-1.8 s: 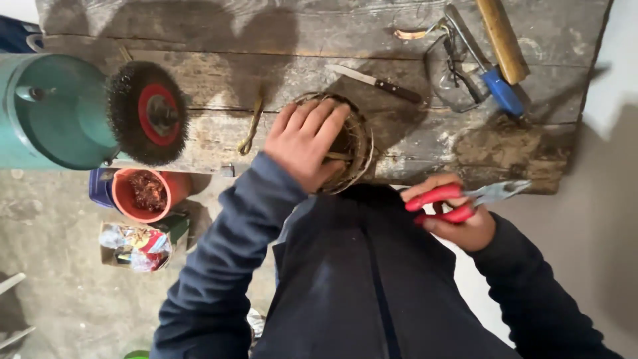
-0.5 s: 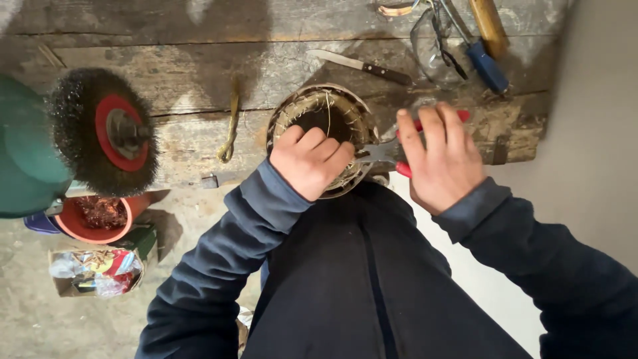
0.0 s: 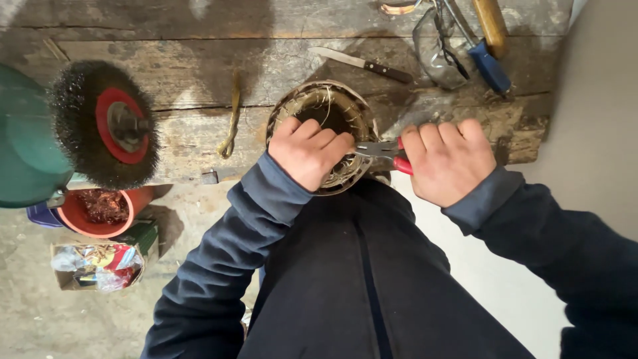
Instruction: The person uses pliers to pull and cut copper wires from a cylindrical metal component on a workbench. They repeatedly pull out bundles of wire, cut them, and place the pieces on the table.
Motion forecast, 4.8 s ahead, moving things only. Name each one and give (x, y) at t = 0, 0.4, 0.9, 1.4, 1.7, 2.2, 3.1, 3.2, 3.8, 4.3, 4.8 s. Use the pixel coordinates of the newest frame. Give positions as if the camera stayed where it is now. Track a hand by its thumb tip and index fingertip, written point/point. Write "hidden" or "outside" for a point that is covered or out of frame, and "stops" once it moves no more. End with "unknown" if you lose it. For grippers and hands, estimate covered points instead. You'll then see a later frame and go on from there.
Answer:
red-handled pliers: (395, 151) (400, 143) (398, 152) (404, 149) (406, 143) (401, 139) (397, 141) (397, 141) (396, 147) (392, 144) (407, 158)
bundle of copper wire: hidden hidden hidden hidden hidden hidden hidden hidden hidden (351, 129) (348, 143)
left hand: (337, 153)/(348, 141) (338, 158)/(347, 147) (340, 156)/(345, 150) (341, 156)/(346, 148) (344, 151)/(351, 140) (357, 155)/(348, 139) (360, 155)/(339, 160) (360, 154)/(341, 159) (357, 143)/(346, 147) (357, 151)/(339, 145) (364, 160)/(352, 142)
right hand: (414, 150)/(412, 134) (417, 139)/(411, 106) (423, 153)/(422, 139) (427, 158)/(415, 134) (425, 153)/(417, 136) (421, 138)/(414, 113) (406, 133)/(404, 104) (410, 135)/(408, 110) (409, 145)/(409, 127) (398, 153)/(395, 131) (409, 180)/(399, 135)

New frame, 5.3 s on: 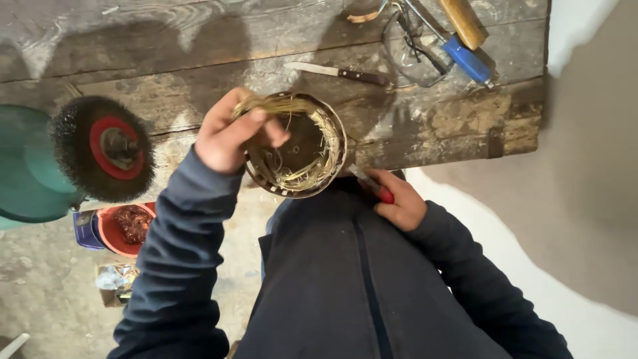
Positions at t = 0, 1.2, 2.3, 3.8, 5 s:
red-handled pliers: (374, 186) (387, 170) (346, 97) (370, 164) (332, 157)
cylindrical metal stator with wire windings: (295, 146) (295, 146) (274, 140) (245, 115) (245, 115)
bundle of copper wire: (271, 104) (295, 109) (350, 191) (331, 115) (315, 109)
left hand: (261, 115)/(263, 115) (288, 151)/(275, 132) (325, 216)/(310, 207) (301, 136)/(295, 143) (288, 135)/(290, 145)
right hand: (381, 209)/(367, 170) (385, 195)/(375, 161) (346, 133)/(327, 99) (371, 174)/(374, 131) (347, 148)/(348, 119)

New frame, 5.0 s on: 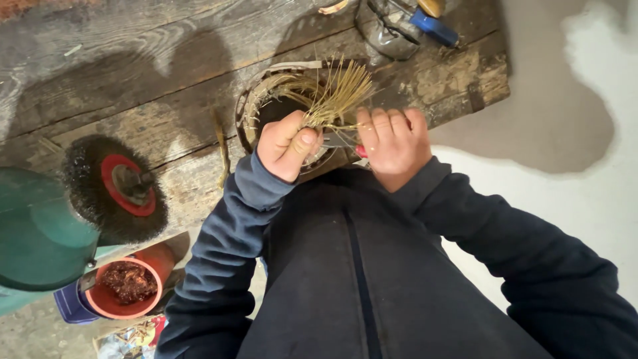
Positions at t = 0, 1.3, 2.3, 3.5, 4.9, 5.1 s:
red-handled pliers: (354, 147) (359, 150) (378, 148) (397, 99) stops
bundle of copper wire: (334, 103) (317, 90) (432, 48) (279, 190) (330, 199) (309, 181)
left hand: (314, 132)/(313, 143) (310, 130)/(320, 129) (376, 115)/(372, 117) (246, 213)/(258, 214) (324, 202)/(319, 213) (301, 181)/(293, 165)
right hand: (367, 135)/(364, 107) (371, 166)/(363, 153) (382, 175)/(361, 164) (319, 191)/(308, 187) (321, 220)/(309, 187) (320, 210)/(319, 208)

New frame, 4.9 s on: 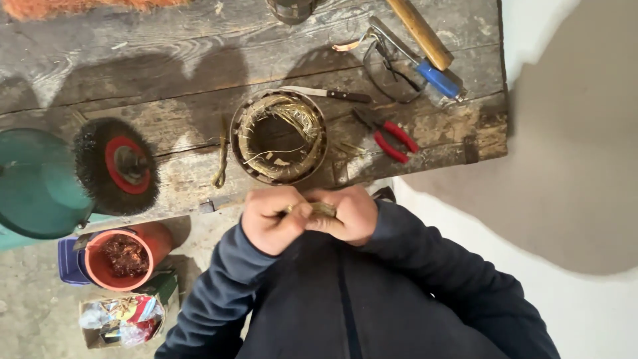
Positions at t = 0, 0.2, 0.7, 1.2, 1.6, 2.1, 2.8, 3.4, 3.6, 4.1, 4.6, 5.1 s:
cylindrical metal stator with wire windings: (278, 137) (278, 137) (278, 137) (278, 137) (278, 137) (278, 137) (278, 137) (278, 137) (278, 137) (276, 148) stops
bundle of copper wire: (314, 209) (298, 191) (313, 224) (317, 216) (328, 213) (305, 219) (279, 196) (227, 148) (219, 165) stops
left hand: (308, 210)/(303, 220) (292, 189)/(288, 174) (302, 233)/(316, 206) (306, 209)/(314, 203) (317, 227)/(311, 210) (288, 216)/(296, 215) (254, 201)/(269, 206) (238, 180)/(215, 155) (250, 167)/(252, 133) (289, 199)/(277, 169) (309, 202)/(291, 178) (310, 201)/(292, 177)
right hand: (304, 228)/(300, 198) (307, 221)/(307, 221) (315, 237)/(324, 249) (331, 214)/(334, 200) (333, 219)/(340, 228) (313, 216)/(315, 199) (307, 184)/(299, 156) (345, 151)/(355, 123) (307, 155)/(314, 127) (296, 140)/(313, 120) (304, 144)/(304, 128) (287, 158)/(284, 136)

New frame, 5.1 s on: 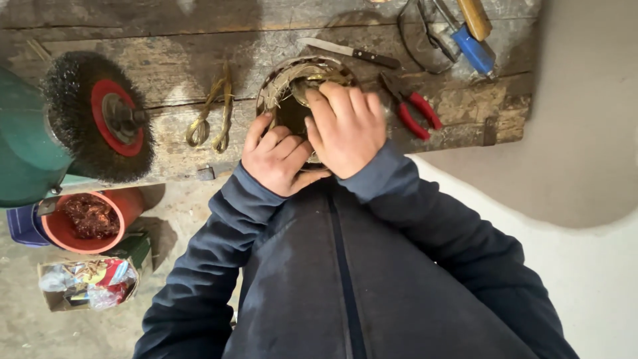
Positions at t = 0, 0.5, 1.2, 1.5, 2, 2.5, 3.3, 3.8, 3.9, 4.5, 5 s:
cylindrical metal stator with wire windings: (304, 112) (316, 107) (331, 86) (331, 84) (313, 92) (302, 91) (301, 86) (298, 90) (301, 90) (314, 95) (334, 93)
left hand: (329, 171)/(310, 142) (318, 165)/(308, 138) (310, 122)/(320, 89) (314, 119)/(314, 99) (303, 127)/(307, 96) (301, 128)/(306, 92) (296, 124)/(306, 86) (298, 123)/(314, 75) (298, 123)/(313, 81) (344, 122)/(329, 109) (349, 118)/(336, 111)
right hand: (311, 119)/(313, 92) (339, 156)/(327, 136) (367, 81)/(360, 68) (333, 71)/(316, 59) (321, 73)/(316, 65) (340, 83)/(331, 74) (339, 67)/(357, 63) (334, 81)/(344, 73) (335, 76)/(348, 72) (329, 77)/(329, 18) (402, 114)/(420, 79)

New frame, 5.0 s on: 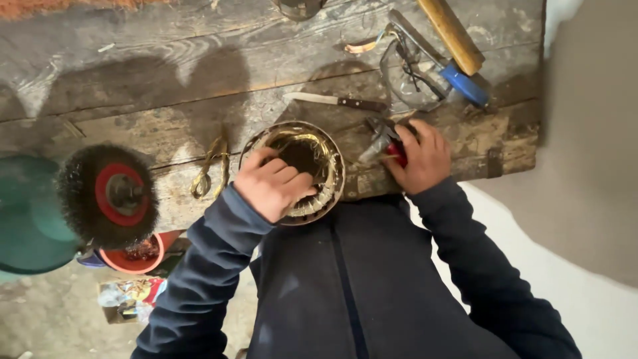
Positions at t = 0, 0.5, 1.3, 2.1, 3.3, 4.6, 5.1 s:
red-handled pliers: (392, 148) (402, 142) (440, 188) (350, 188) (349, 187) (371, 181) (373, 182)
cylindrical metal stator with wire windings: (293, 173) (289, 172) (279, 180) stops
left hand: (315, 187)/(301, 183) (308, 194)/(290, 193) (305, 188)/(290, 184) (301, 189)/(292, 187) (288, 187)/(291, 184) (293, 183)/(297, 174) (296, 178)/(297, 169)
right hand: (386, 159)/(398, 128) (400, 152)/(414, 126) (419, 227)/(409, 182) (363, 191)/(357, 157) (366, 191)/(371, 174) (395, 195)/(377, 182) (390, 200)/(365, 165)

